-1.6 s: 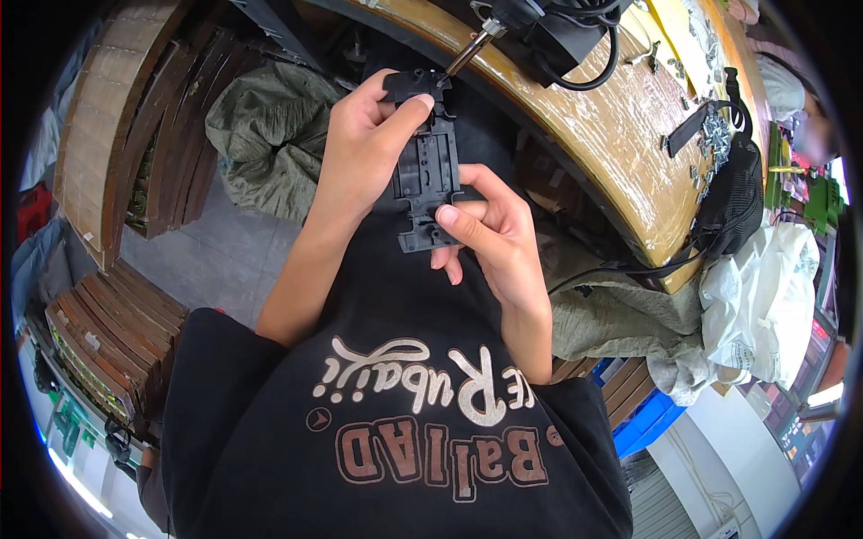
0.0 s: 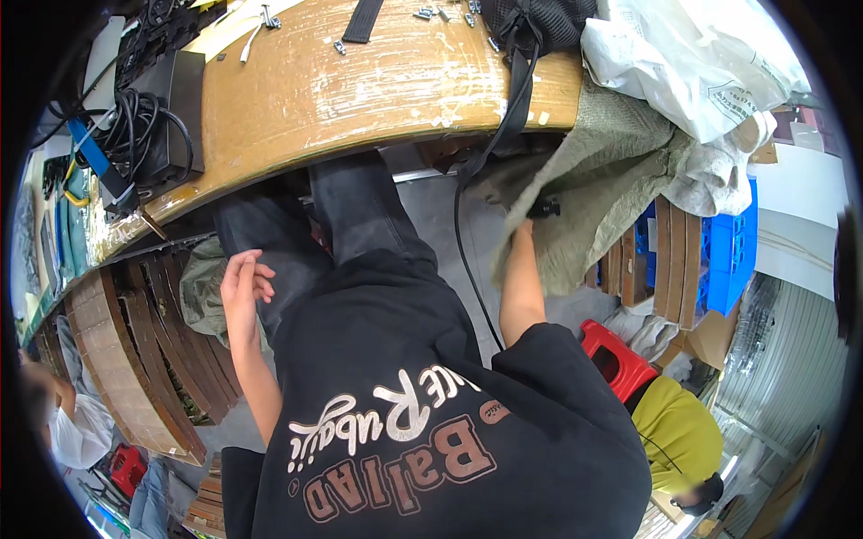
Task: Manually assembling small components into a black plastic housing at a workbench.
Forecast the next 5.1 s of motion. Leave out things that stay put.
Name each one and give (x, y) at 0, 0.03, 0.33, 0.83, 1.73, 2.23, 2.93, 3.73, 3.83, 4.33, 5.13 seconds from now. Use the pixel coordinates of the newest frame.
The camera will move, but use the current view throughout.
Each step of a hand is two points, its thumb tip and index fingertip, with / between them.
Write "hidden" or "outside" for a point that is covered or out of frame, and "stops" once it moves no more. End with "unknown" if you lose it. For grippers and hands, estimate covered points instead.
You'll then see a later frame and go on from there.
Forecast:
black plastic housing: hidden hidden hidden hidden (90, 119) (106, 289) (262, 271) (214, 302) (216, 302) (219, 306) (240, 325)
small metal pin: hidden hidden hidden hidden hidden (466, 43) (316, 202) (286, 235) (283, 237) (288, 244) (293, 242)
left hand: (250, 255)/(261, 249) (249, 258)/(260, 252) (244, 268)/(254, 263) (154, 290)/(161, 280) (97, 130)/(95, 132) (122, 300)/(122, 270) (291, 267)/(299, 258) (206, 307)/(229, 275) (207, 308)/(231, 275) (214, 319)/(236, 280) (247, 300)/(248, 251)
right hand: (518, 211)/(524, 218) (516, 218)/(521, 227) (559, 232)/(564, 239) (608, 182)/(604, 180) (471, 23)/(476, 18) (469, 44)/(471, 34) (325, 211)/(323, 191) (296, 244)/(291, 224) (295, 246)/(289, 226) (297, 249)/(300, 234) (296, 250)/(277, 239)

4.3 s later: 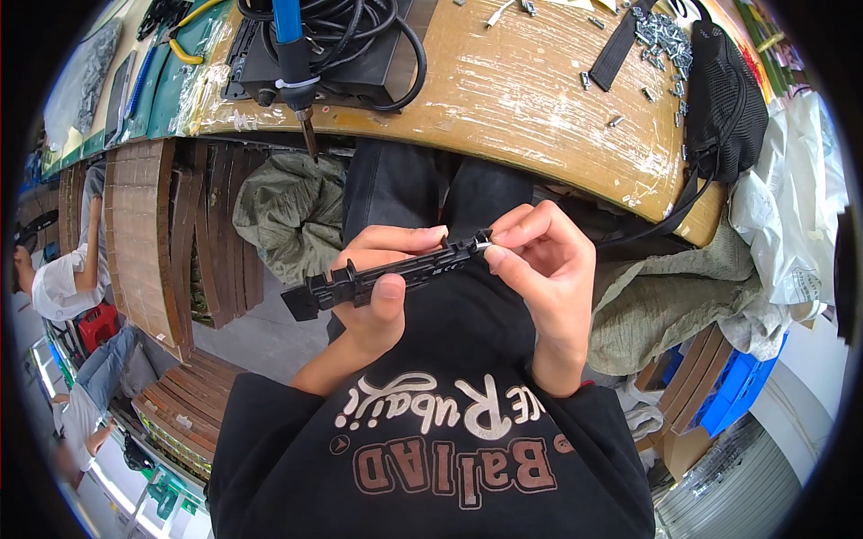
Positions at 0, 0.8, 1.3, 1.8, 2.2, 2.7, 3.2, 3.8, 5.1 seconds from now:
black plastic housing: (388, 275) (394, 300) (372, 276) (347, 236) (353, 232) (354, 229) (349, 224) (392, 218) hidden
left hand: (392, 294)/(410, 252) (424, 282)/(433, 228) (381, 243)/(396, 210) (343, 201)/(340, 188) (348, 202)/(346, 187) (348, 199)/(345, 186) (343, 189)/(343, 177) (391, 192)/(387, 181) (382, 206)/(389, 203)
right hand: (490, 254)/(503, 244) (493, 258)/(483, 239) (423, 221)/(410, 185) (362, 278)/(367, 254) (370, 274)/(371, 252) (371, 269)/(373, 245) (363, 263)/(368, 239) (405, 250)/(410, 240) (708, 251)/(722, 252)

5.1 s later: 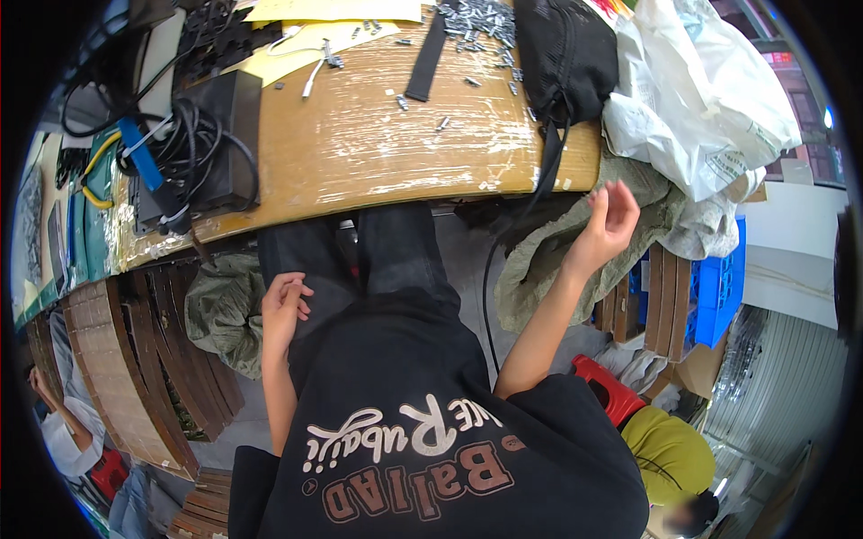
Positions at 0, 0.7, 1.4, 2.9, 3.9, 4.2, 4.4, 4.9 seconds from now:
black plastic housing: (132, 212) (132, 212) (134, 260) (281, 335) (300, 395) (302, 321) (292, 307) (288, 298)
small metal pin: hidden hidden hidden (360, 291) (313, 336) hidden hidden hidden
left hand: (297, 281)/(303, 276) (129, 196)/(121, 198) (134, 263)/(126, 244) (316, 328)/(301, 313) (280, 380)/(335, 339) (286, 313)/(275, 285) (268, 301)/(256, 281) (259, 293)/(248, 274)
right hand: (604, 190)/(619, 184) (472, 117)/(478, 110) (482, 143)/(485, 134) (362, 301)/(375, 287) (321, 342)/(315, 332) (293, 292)/(288, 254) (301, 345)/(292, 299) (292, 335)/(288, 296)

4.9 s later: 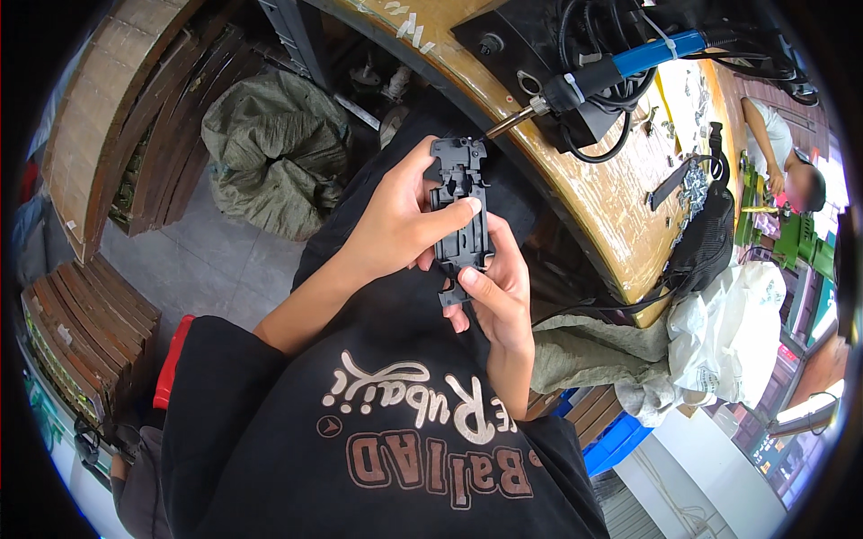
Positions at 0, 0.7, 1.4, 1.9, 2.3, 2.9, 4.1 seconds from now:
black plastic housing: (461, 221) (457, 211) (523, 276) hidden hidden hidden hidden
black plastic housing: outside outside outside outside outside outside (541, 267)
left hand: (476, 203)/(467, 169) (463, 192)/(464, 156) (448, 233)/(445, 217) (457, 211)/(454, 202) (431, 200)/(433, 198) outside (487, 275)/(483, 251)
right hand: (464, 267)/(459, 218) (461, 257)/(465, 207) (525, 310)/(535, 281) (549, 328)/(546, 334) (632, 315)/(643, 320) (665, 224)/(665, 226) (624, 273)/(639, 270)

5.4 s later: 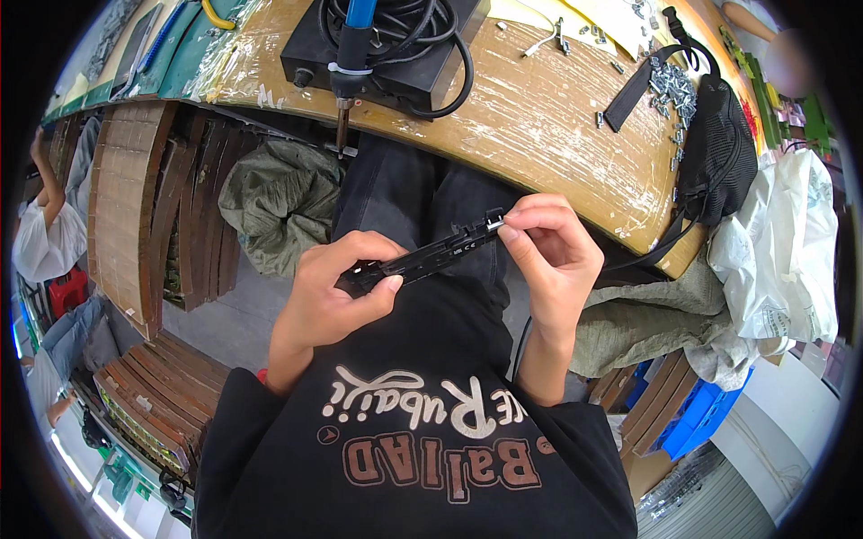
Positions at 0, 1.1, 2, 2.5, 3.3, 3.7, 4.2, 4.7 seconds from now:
black plastic housing: (425, 256) (349, 305) (349, 230) (350, 224) (346, 215) (346, 214) (352, 217) (559, 322)
small metal pin: (495, 225) (403, 263) hidden hidden hidden hidden hidden hidden
left hand: (393, 280)/(396, 260) (378, 250)/(407, 264) (350, 189)/(350, 183) (353, 185)/(350, 180) (347, 176)/(347, 168) (347, 173)/(351, 158) (356, 179)/(355, 168) (441, 236)/(444, 223)
right hand: (502, 235)/(511, 220) (405, 260)/(399, 246) (368, 262)/(371, 241) (370, 258)/(374, 236) (365, 246)/(370, 225) (367, 248)/(371, 223) (373, 247)/(376, 229) (561, 321)/(570, 309)

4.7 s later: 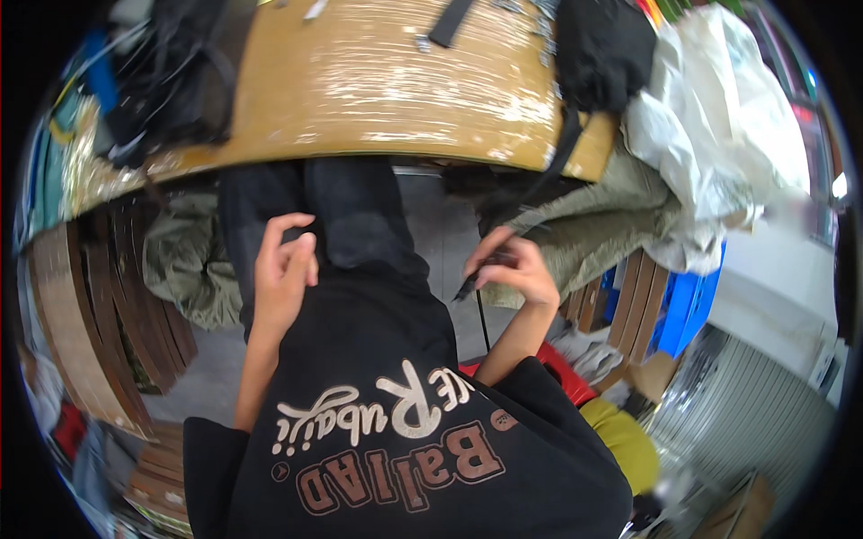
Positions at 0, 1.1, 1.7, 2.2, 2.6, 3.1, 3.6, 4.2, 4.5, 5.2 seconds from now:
black plastic housing: hidden hidden hidden hidden (44, 179) (339, 265) (346, 287) (336, 272) (334, 281) (332, 278)
small metal pin: hidden hidden hidden hidden hidden (393, 239) (373, 311) (383, 239) (367, 243) (356, 243)
left hand: (311, 238)/(311, 222) (136, 256)/(134, 255) outside/(143, 4) unknown
right hand: (480, 272)/(485, 255) (557, 63)/(562, 50) (504, 108)/(513, 106) (505, 108)/(511, 111) (537, 102)/(532, 88) (405, 231)/(375, 231) (375, 309)/(365, 301) (393, 235)/(391, 222) (375, 244)/(373, 230) (368, 245)/(374, 234)

